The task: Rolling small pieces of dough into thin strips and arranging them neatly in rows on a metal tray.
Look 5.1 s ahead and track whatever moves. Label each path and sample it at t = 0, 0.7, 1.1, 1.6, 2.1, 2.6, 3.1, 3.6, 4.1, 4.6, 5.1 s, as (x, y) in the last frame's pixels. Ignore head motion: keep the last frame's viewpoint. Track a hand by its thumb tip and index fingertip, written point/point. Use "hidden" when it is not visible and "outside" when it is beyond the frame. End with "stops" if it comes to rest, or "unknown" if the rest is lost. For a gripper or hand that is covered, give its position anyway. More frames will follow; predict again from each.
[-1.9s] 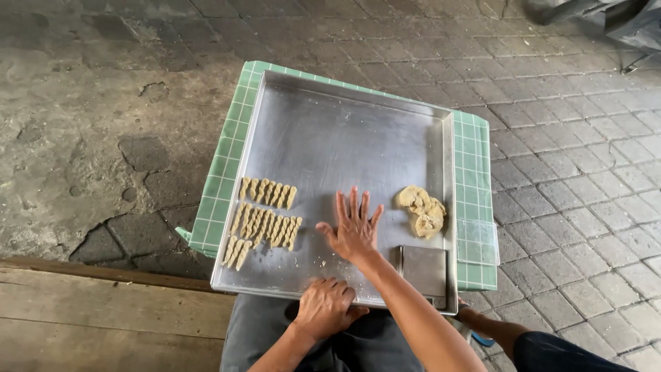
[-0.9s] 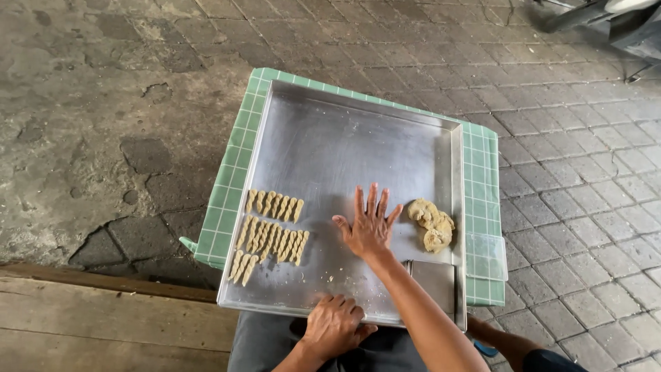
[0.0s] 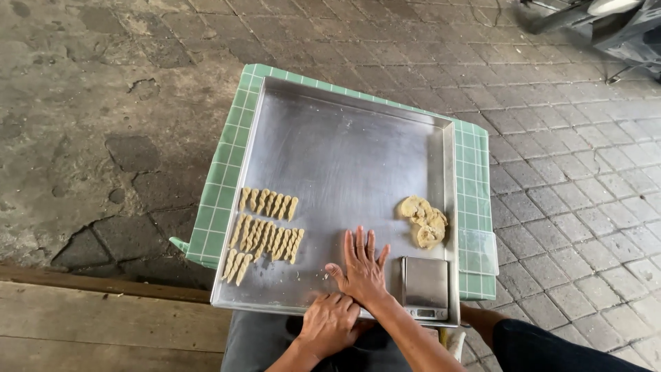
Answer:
right hand: (328, 267)/(348, 232) (327, 243)/(347, 214) (325, 242)/(344, 210) (331, 193)/(355, 168) (335, 182)/(362, 162) (328, 214)/(352, 188) (325, 255)/(344, 220) (322, 242)/(342, 209) (331, 200)/(355, 178) (338, 186)/(365, 166) (325, 242)/(344, 207)

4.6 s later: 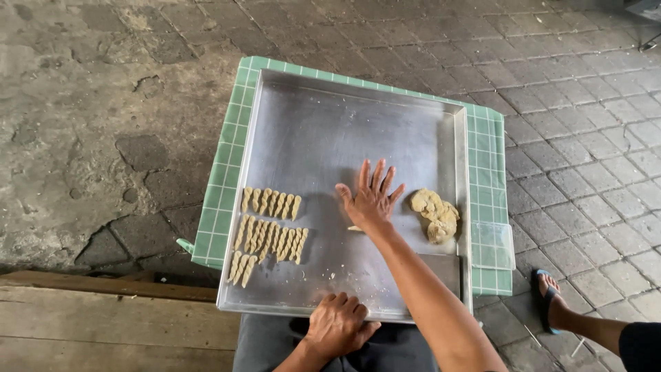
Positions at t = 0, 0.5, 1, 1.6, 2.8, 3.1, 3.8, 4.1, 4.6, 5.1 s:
right hand: (340, 182)/(368, 159) (329, 240)/(348, 203) (328, 262)/(344, 222) (330, 254)/(347, 216) (332, 217)/(355, 187) (333, 218)/(355, 186) (333, 185)/(357, 157) (330, 214)/(350, 183) (329, 186)/(351, 156) (332, 184)/(359, 162)

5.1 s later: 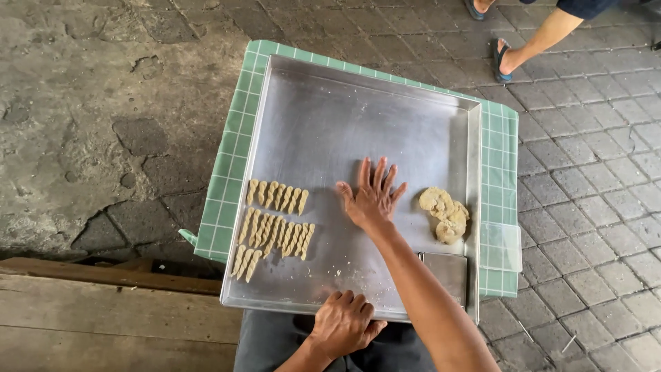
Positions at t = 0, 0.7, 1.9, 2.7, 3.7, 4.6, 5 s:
thin strip of dough: hidden hidden (369, 244) hidden (379, 229) (370, 226) (372, 226)
left hand: (385, 319)/(363, 315) (385, 321)/(363, 314) (383, 302)/(366, 294) (360, 254)/(368, 227) (380, 272)/(383, 238) (360, 257)/(364, 225) (358, 265)/(370, 224)
right hand: (341, 180)/(369, 157) (342, 179)/(365, 152) (375, 239)/(374, 221) (367, 265)/(372, 228) (372, 280)/(382, 239) (355, 262)/(374, 226) (362, 270)/(382, 228)

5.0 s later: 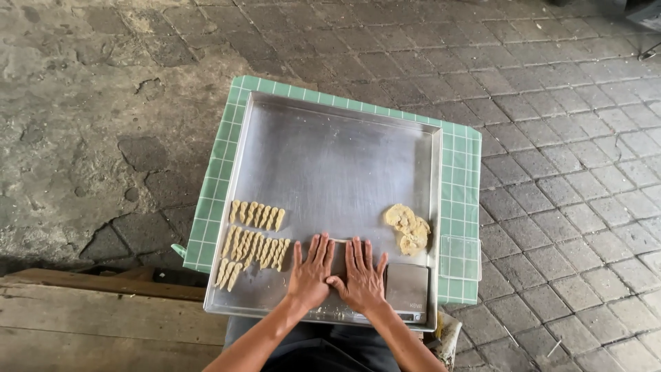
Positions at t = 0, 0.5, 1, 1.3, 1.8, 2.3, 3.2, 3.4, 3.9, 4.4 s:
left hand: (326, 275)/(333, 240) (328, 263)/(332, 229) (333, 259)/(333, 225) (328, 271)/(332, 234) (343, 282)/(336, 247) (339, 276)/(338, 242) (331, 267)/(333, 230) (330, 273)/(332, 238) (331, 283)/(327, 243) (334, 273)/(339, 238)
right hand: (329, 279)/(349, 242) (330, 261)/(353, 232) (335, 258)/(357, 228) (334, 267)/(355, 236) (326, 286)/(347, 244) (328, 282)/(345, 242) (329, 267)/(349, 234) (327, 278)/(350, 243) (329, 285)/(352, 250) (323, 273)/(342, 239)

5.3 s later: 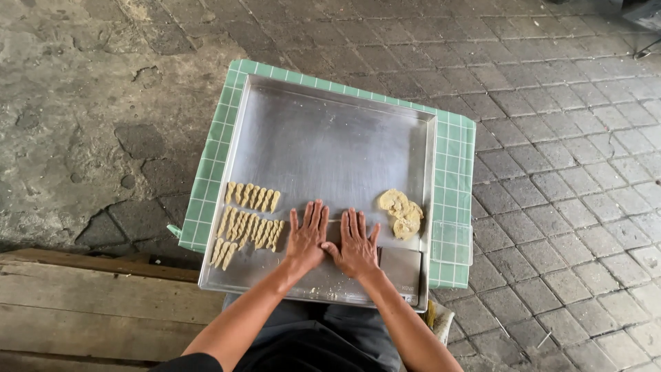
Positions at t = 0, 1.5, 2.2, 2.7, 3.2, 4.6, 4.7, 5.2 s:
thin strip of dough: (335, 221) (338, 207) (340, 215) (340, 215) (339, 214) (341, 214) (337, 214) (339, 208)
left hand: (326, 244)/(324, 210) (328, 236)/(327, 201) (339, 251)/(332, 218) (330, 236)/(334, 208) (326, 238)/(332, 207) (326, 247)/(326, 214) (333, 259)/(331, 225) (328, 236)/(329, 208)

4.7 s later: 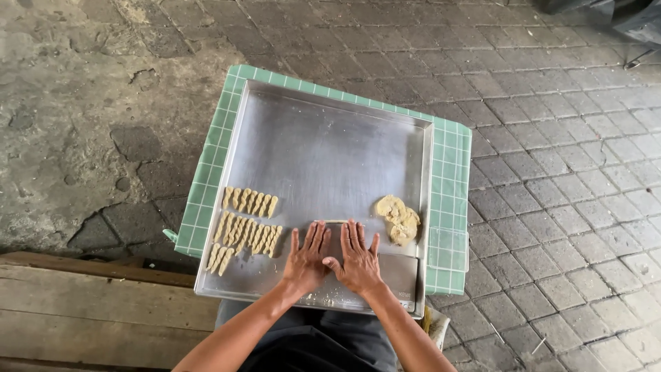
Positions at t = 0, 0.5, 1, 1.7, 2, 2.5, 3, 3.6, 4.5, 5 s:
left hand: (330, 266)/(328, 232) (325, 243)/(327, 215) (320, 239)/(312, 205) (295, 285)/(284, 254) (296, 286)/(286, 255) (298, 285)/(288, 255) (342, 263)/(338, 231) (332, 266)/(340, 233) (330, 256)/(334, 219) (329, 269)/(327, 230)
right hand: (321, 257)/(343, 226) (321, 246)/(344, 219) (326, 228)/(351, 198) (308, 213)/(324, 181) (316, 181)/(337, 156) (319, 236)/(340, 200) (330, 260)/(349, 229) (323, 269)/(346, 237) (329, 255)/(351, 224) (326, 266)/(350, 234)

